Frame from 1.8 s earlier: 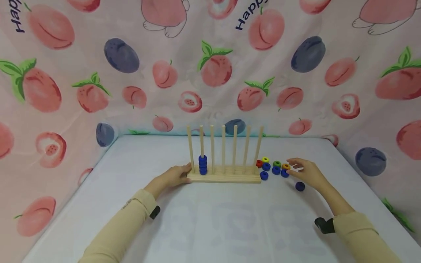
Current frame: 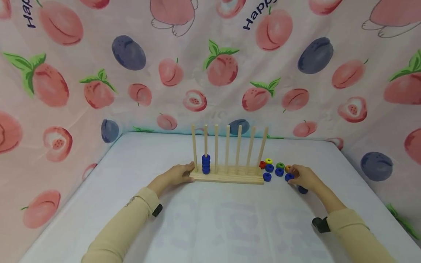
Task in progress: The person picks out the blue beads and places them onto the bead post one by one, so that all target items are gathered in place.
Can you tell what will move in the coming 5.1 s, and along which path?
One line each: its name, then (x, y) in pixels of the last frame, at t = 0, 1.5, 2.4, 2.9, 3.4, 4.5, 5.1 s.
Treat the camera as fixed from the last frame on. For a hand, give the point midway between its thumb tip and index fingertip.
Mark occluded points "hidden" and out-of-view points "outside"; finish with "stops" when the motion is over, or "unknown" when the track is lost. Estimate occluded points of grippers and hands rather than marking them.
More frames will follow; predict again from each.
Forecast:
blue bead: (289, 178) (284, 169) (256, 166) (237, 161) (231, 151) (215, 131) (209, 126)
right hand: (290, 178) (282, 169) (256, 167) (238, 161) (232, 152) (215, 131) (210, 125)

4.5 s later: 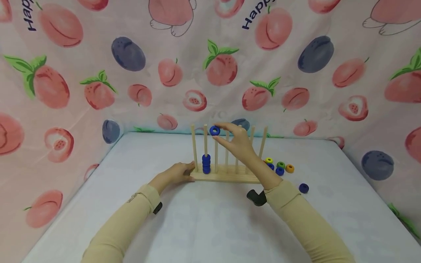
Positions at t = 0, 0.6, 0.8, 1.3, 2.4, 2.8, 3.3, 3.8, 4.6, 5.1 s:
blue bead: (214, 131) (209, 126) (210, 124) (207, 122) (206, 153) stops
right hand: (215, 131) (210, 126) (210, 124) (206, 122) (205, 122) (206, 123) (215, 134) (243, 154) (281, 165) (281, 168)

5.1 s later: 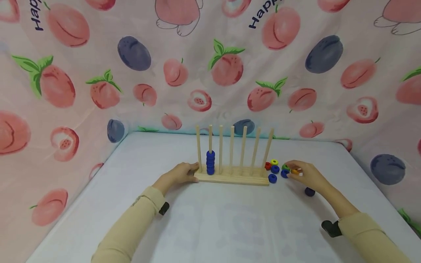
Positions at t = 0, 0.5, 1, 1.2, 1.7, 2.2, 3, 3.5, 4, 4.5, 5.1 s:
blue bead: (285, 174) (285, 174) (285, 174) (285, 174) (283, 176) (284, 176) (278, 177) (275, 177) (264, 177) (248, 176) (234, 164)
right hand: (287, 170) (287, 173) (289, 175) (288, 175) (284, 177) (285, 176) (277, 177) (275, 176) (264, 176) (248, 175) (234, 163)

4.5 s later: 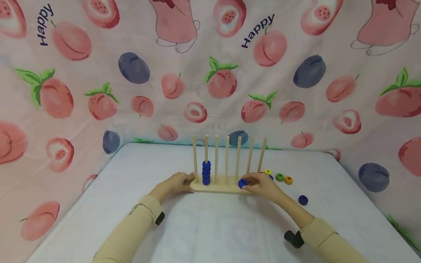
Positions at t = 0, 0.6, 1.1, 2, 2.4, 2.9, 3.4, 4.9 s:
blue bead: (243, 183) (230, 171) (222, 165) (214, 155) (208, 148) (208, 140) (208, 134) (206, 158)
right hand: (243, 183) (230, 171) (222, 166) (214, 154) (210, 149) (209, 140) (208, 133) (211, 131)

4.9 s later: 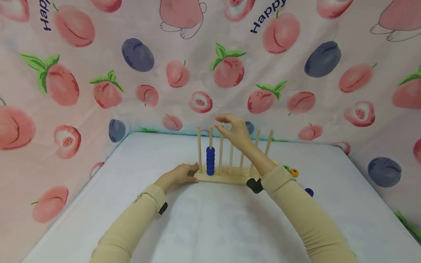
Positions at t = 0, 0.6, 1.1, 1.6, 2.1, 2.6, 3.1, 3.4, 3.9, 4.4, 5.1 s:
right hand: (217, 122) (233, 128) (237, 138) (249, 149) (259, 159) (268, 167) (271, 169) (272, 171) (272, 175) (271, 180) (270, 182)

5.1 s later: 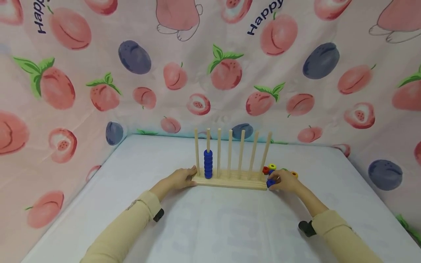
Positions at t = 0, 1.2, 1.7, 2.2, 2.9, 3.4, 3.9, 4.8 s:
blue bead: (271, 183) (266, 184) (258, 183) (248, 183) (235, 180) (227, 171) (219, 161) (211, 145)
right hand: (269, 185) (265, 186) (256, 184) (246, 183) (233, 180) (225, 171) (217, 162) (210, 144)

